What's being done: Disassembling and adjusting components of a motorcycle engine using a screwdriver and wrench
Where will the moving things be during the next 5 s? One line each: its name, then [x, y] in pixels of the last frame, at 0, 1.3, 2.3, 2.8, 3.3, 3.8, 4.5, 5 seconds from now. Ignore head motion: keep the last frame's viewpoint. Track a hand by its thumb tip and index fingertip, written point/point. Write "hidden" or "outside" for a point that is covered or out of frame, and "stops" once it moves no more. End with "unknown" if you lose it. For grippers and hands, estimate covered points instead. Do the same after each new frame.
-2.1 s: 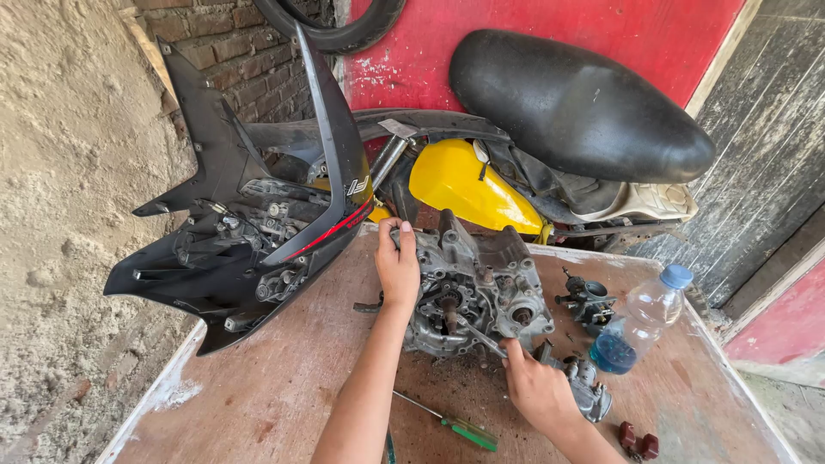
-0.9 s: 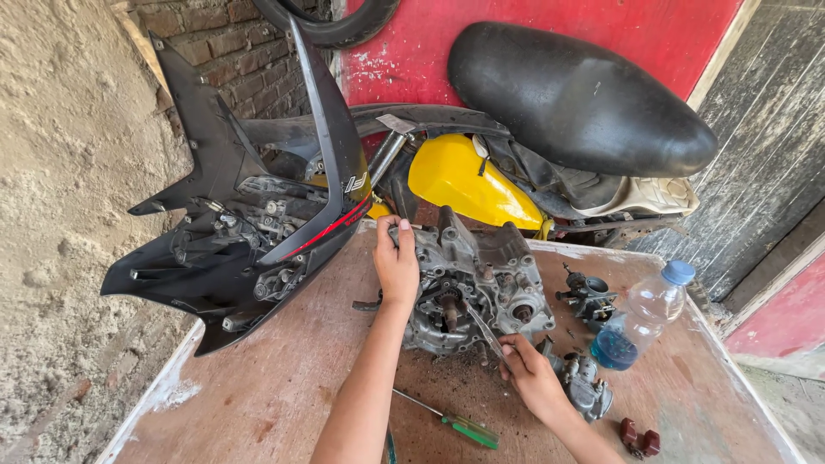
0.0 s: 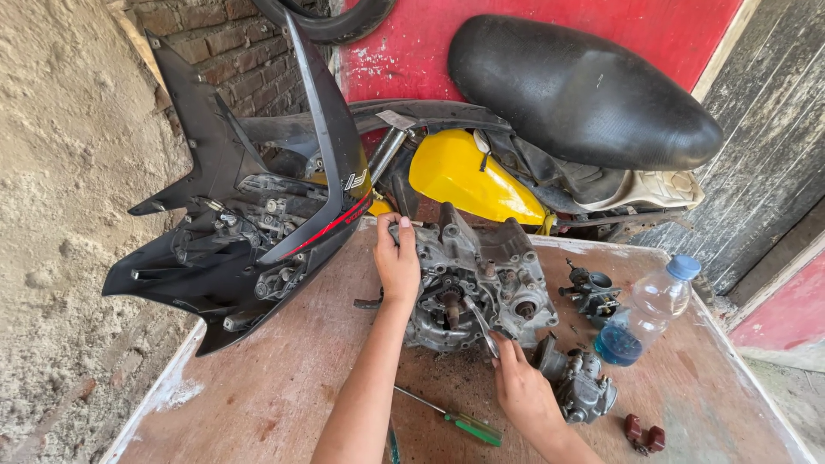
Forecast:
small cleaning toothbrush: [482, 326] [473, 313] [474, 318] [455, 309] [454, 310] [460, 283] [462, 303] [446, 335]
right hand: [500, 368]/[497, 333] [494, 353]/[486, 313] [506, 359]/[494, 320] [491, 348]/[471, 310] [502, 352]/[477, 313] [496, 330]/[480, 290] [497, 344]/[480, 304] [462, 375]/[454, 337]

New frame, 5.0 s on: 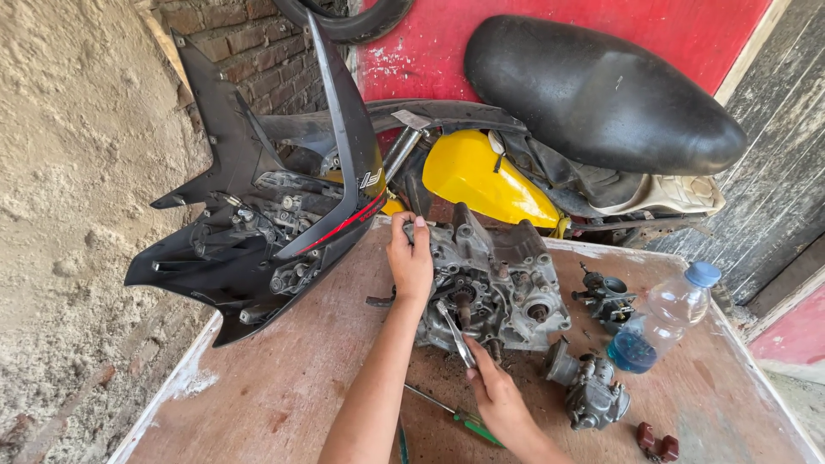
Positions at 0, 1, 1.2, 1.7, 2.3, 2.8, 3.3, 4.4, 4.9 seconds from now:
small cleaning toothbrush: [456, 335] [452, 345] [447, 335] [449, 335] [452, 343] [448, 348] [450, 337] [455, 351] [461, 365]
right hand: [472, 375]/[464, 337] [465, 394]/[458, 351] [465, 376]/[452, 333] [470, 384]/[459, 341] [469, 391]/[459, 346] [462, 392]/[454, 351] [476, 388]/[461, 341] [477, 398]/[466, 353] [492, 401]/[473, 363]

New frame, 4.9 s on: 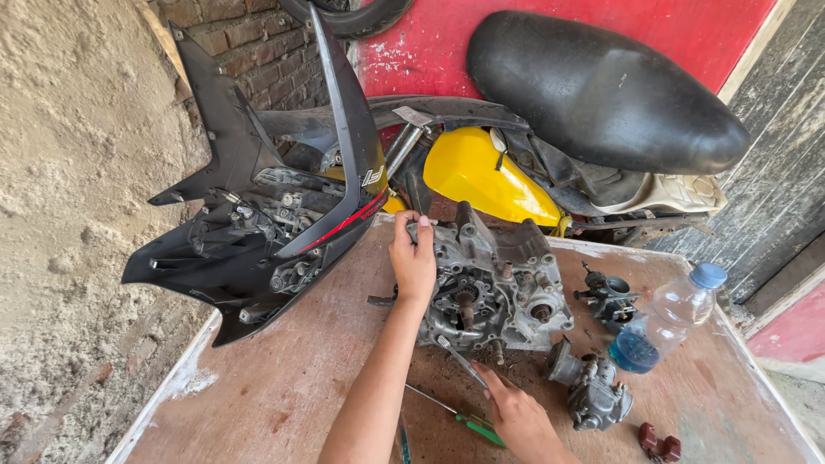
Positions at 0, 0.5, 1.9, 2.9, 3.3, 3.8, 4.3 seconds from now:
small cleaning toothbrush: [464, 363] [460, 361] [499, 338] [495, 330] [508, 322] stops
right hand: [495, 399]/[476, 361] [504, 404]/[478, 357] [533, 372]/[521, 335] [531, 370]/[512, 328] [547, 367]/[528, 327] stops

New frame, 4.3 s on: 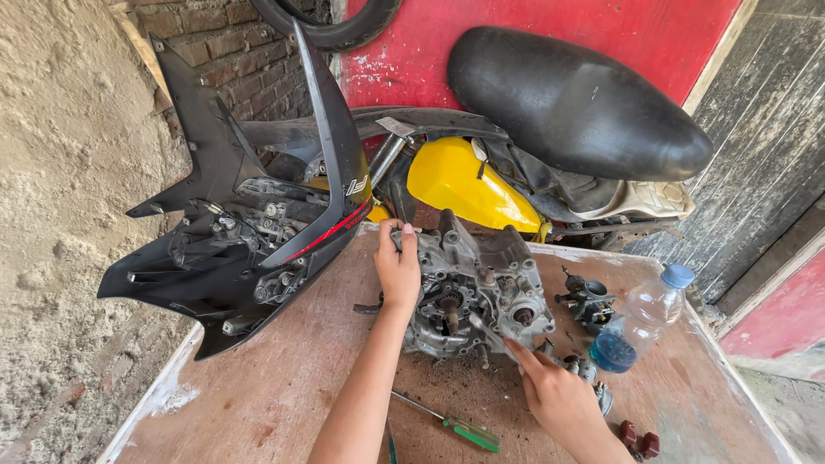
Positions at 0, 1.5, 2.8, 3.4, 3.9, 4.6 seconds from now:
small cleaning toothbrush: [492, 334] [487, 304] [479, 306] [485, 316] [490, 318] [495, 311]
right hand: [531, 374]/[513, 336] [520, 308]/[508, 308] [510, 303]/[500, 300] [521, 309]/[500, 300] [525, 317]/[509, 308] [533, 318]/[519, 311]

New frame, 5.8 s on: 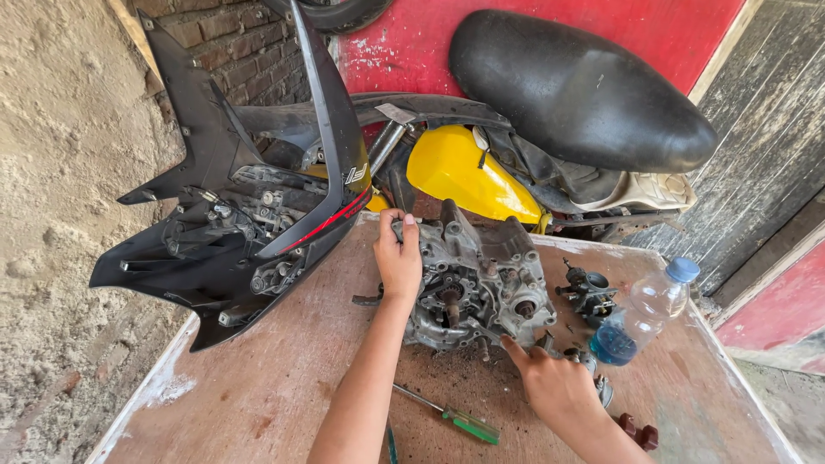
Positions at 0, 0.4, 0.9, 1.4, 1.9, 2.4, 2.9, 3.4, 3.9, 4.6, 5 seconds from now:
small cleaning toothbrush: [490, 334] [492, 331] [496, 333] [483, 335] [478, 337] [472, 324] [485, 332] [480, 353] [467, 365] [471, 351] [456, 344]
right hand: [538, 371]/[513, 329] [542, 376]/[513, 329] [533, 377]/[518, 336] [518, 370]/[508, 335] [517, 376]/[498, 336] [509, 359]/[490, 323] [522, 365]/[501, 328] [518, 384]/[502, 350] [500, 399]/[488, 367] [503, 383]/[493, 353] [485, 394]/[477, 349]

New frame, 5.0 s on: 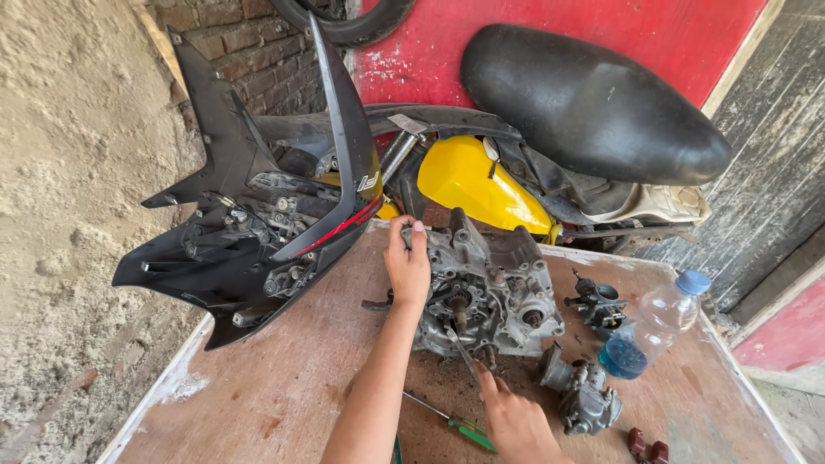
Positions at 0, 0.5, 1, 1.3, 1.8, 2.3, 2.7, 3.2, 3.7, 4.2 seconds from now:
small cleaning toothbrush: [464, 354] [443, 341] [453, 350] [439, 333] [442, 335] [455, 365] [466, 369] [457, 365] [472, 364] [458, 363]
right hand: [493, 406]/[485, 360] [468, 388]/[453, 340] [471, 385]/[463, 342] [464, 388]/[453, 337] [474, 393]/[458, 340] [488, 410]/[471, 365] [510, 415]/[480, 372] [506, 413]/[472, 364] [513, 408]/[487, 363] [511, 410]/[474, 359]

